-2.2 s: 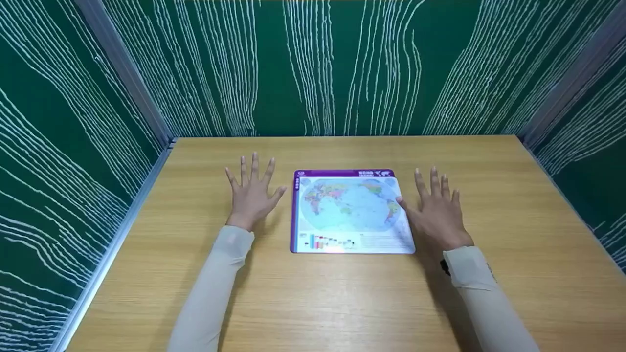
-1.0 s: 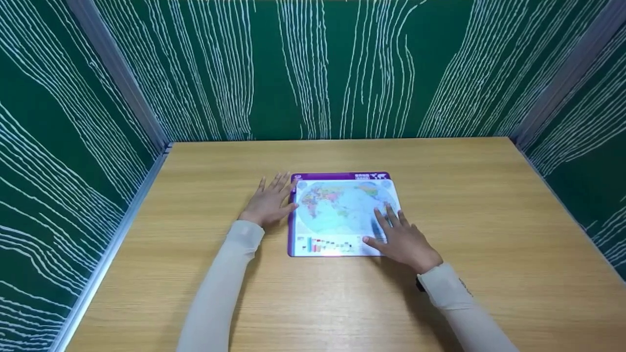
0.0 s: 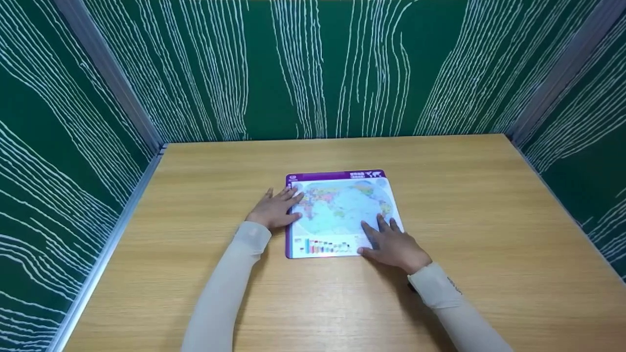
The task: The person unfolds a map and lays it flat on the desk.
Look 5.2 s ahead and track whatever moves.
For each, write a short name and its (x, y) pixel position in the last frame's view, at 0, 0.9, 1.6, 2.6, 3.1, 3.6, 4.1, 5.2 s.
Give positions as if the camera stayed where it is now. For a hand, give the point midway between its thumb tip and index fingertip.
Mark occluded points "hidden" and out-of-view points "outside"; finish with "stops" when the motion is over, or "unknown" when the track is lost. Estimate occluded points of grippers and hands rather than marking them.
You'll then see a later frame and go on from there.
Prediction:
right hand: (374, 233) (376, 230) (379, 224) (379, 219) unknown

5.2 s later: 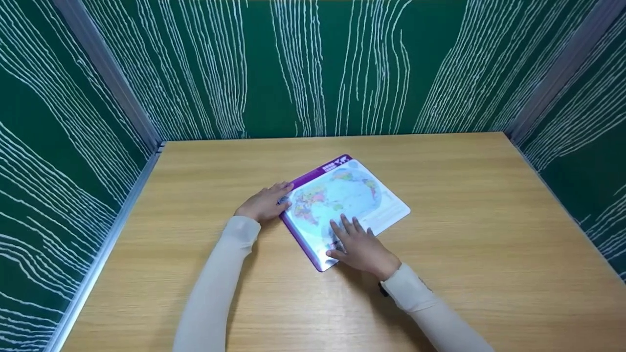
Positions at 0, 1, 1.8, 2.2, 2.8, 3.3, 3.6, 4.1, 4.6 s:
right hand: (342, 236) (335, 247) (343, 244) (350, 239) (359, 233) (366, 229) (369, 227) (369, 226) (375, 223)

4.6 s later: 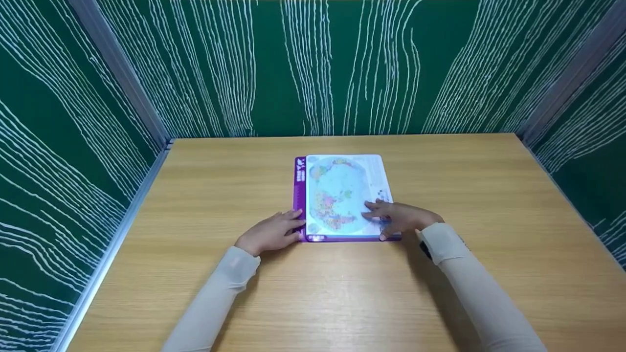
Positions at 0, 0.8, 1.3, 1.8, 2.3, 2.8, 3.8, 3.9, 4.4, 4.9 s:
left hand: (317, 226) (317, 213) (318, 215) unknown
right hand: (382, 224) (357, 212) (333, 216) (325, 219) stops

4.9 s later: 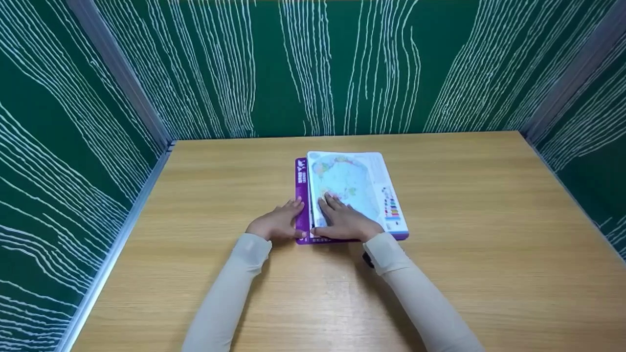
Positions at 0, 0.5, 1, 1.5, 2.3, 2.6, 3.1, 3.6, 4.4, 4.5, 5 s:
foldable world map with purple border: (347, 195) (348, 194) (349, 194) (350, 193) (350, 191) (349, 190) (350, 188) (351, 186) stops
right hand: (327, 212) (332, 208) (342, 204) (353, 200) unknown

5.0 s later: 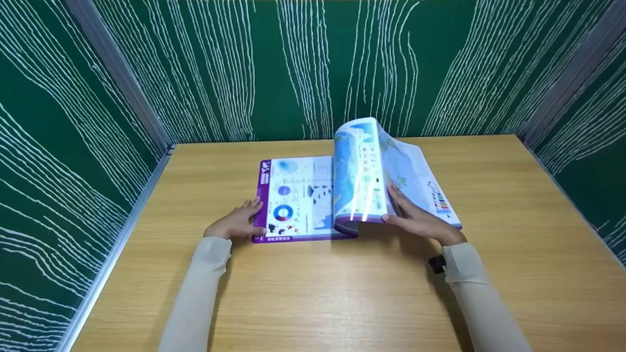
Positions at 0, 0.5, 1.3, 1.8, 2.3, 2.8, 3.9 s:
left hand: (277, 214) (272, 212) (260, 211) (252, 211) unknown

